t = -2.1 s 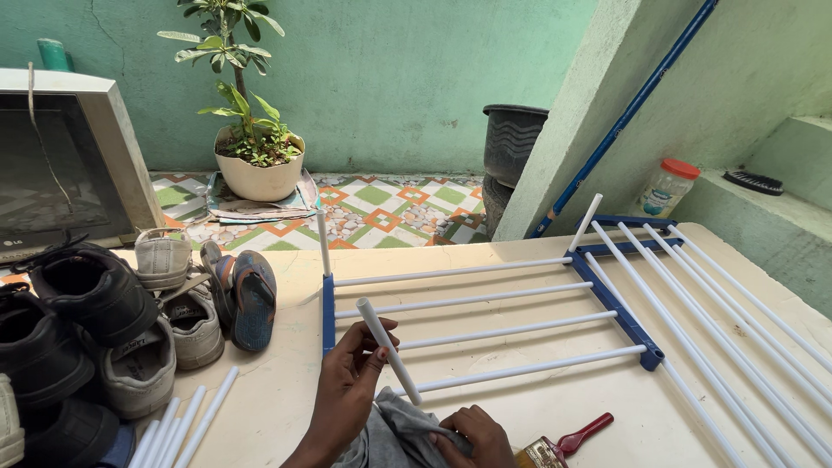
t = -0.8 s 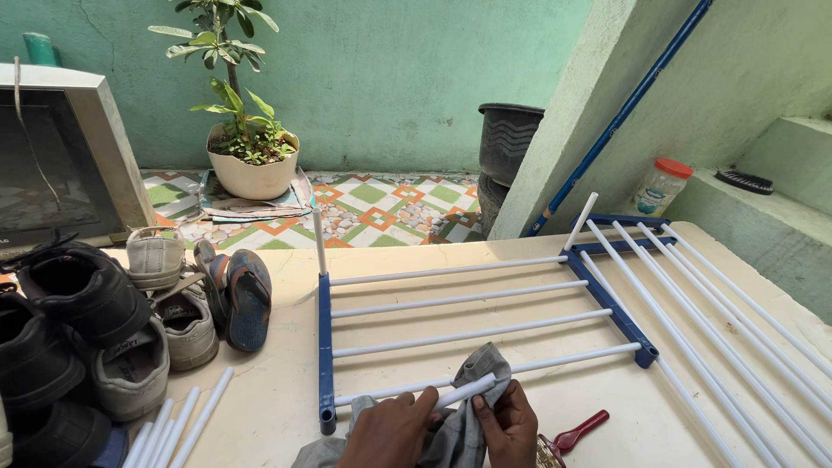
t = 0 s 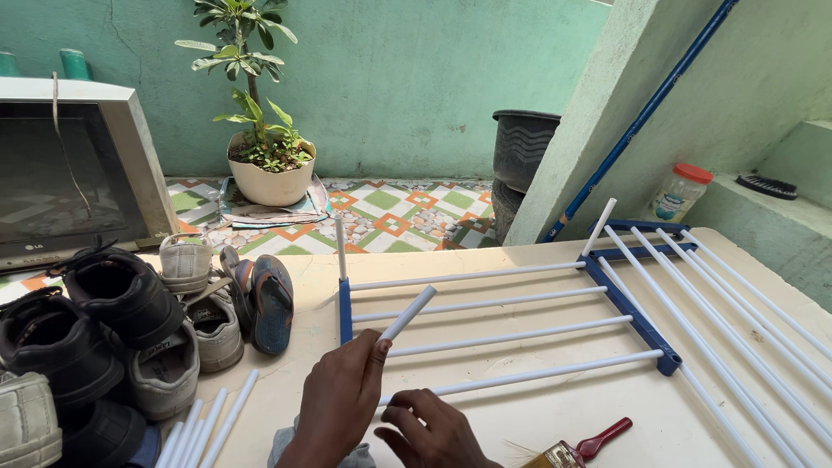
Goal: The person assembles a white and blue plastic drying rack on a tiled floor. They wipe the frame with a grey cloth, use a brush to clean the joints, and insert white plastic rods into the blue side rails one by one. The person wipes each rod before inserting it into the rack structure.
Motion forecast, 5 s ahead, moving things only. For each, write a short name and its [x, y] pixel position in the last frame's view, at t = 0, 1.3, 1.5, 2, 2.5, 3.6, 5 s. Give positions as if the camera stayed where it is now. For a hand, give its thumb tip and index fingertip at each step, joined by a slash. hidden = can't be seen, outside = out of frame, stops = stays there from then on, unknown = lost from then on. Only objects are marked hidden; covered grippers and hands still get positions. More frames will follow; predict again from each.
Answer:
short white plastic rod: [391, 330] [536, 380] [558, 370] [506, 413] [468, 409] [444, 385] [426, 361]
red-handled paintbrush: [575, 454] [575, 454] [575, 454] [575, 454] [559, 460] [594, 398] [608, 402]
left hand: [382, 346]/[377, 359] [330, 361]/[327, 345] [330, 360]/[324, 344] [499, 425]/[512, 393] [487, 410]/[496, 376] [461, 387]/[483, 359] [410, 326]/[420, 328]
right hand: [383, 432]/[391, 417] [516, 375]/[502, 383] [563, 360]/[537, 363] [500, 425]/[492, 409] [600, 459]/[591, 443] [645, 430]/[647, 403] [650, 441]/[653, 414]

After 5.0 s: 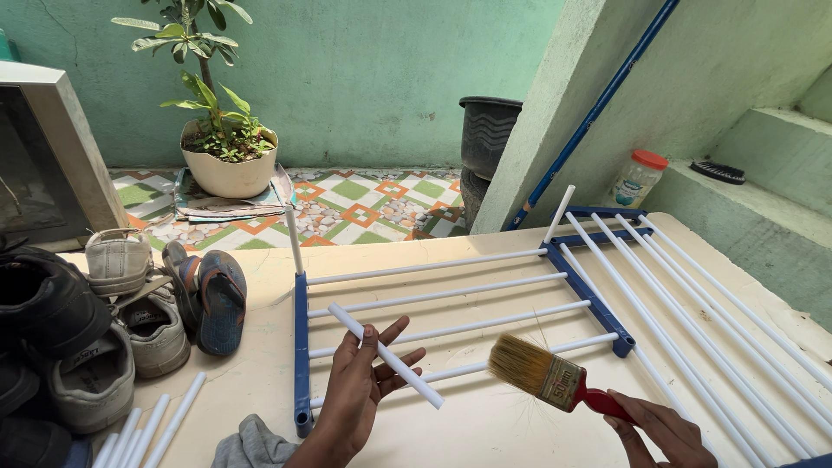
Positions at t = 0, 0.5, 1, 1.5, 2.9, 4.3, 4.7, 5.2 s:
short white plastic rod: [386, 356] [389, 359] [386, 361] [384, 361] [379, 359] [391, 359] [455, 406] [450, 387]
red-handled paintbrush: [569, 386] [541, 401] [537, 401] [536, 398] [530, 404] [526, 440] stops
left hand: [368, 322]/[380, 323] [364, 328]/[380, 334] [371, 334]/[381, 334] [364, 335]/[375, 334] [359, 337]/[372, 339] [400, 341]/[412, 342] [466, 422]/[464, 388] [295, 366]/[292, 357]
right hand: [609, 420]/[611, 395] [586, 427]/[588, 405] [578, 428]/[585, 405] [580, 428]/[582, 404] [572, 431]/[577, 409] [552, 438]/[554, 398] [453, 416]/[449, 384] [444, 396]/[439, 389]

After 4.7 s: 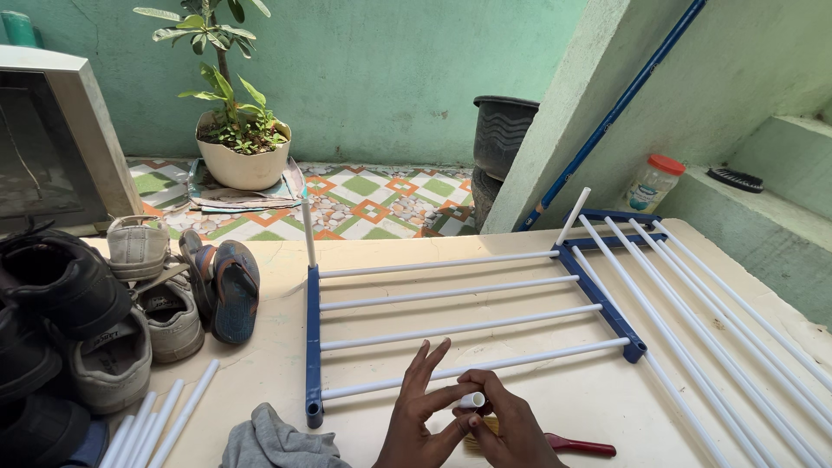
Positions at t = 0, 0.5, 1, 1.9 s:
short white plastic rod: [468, 402] [462, 382] [707, 315] [681, 315]
left hand: [479, 418]/[477, 384] [309, 355]/[306, 346] [330, 371]/[323, 347] [366, 408]/[374, 369]
right hand: [465, 411]/[462, 380] [456, 391]/[451, 384] [688, 321]/[690, 313] [669, 319]/[668, 316]

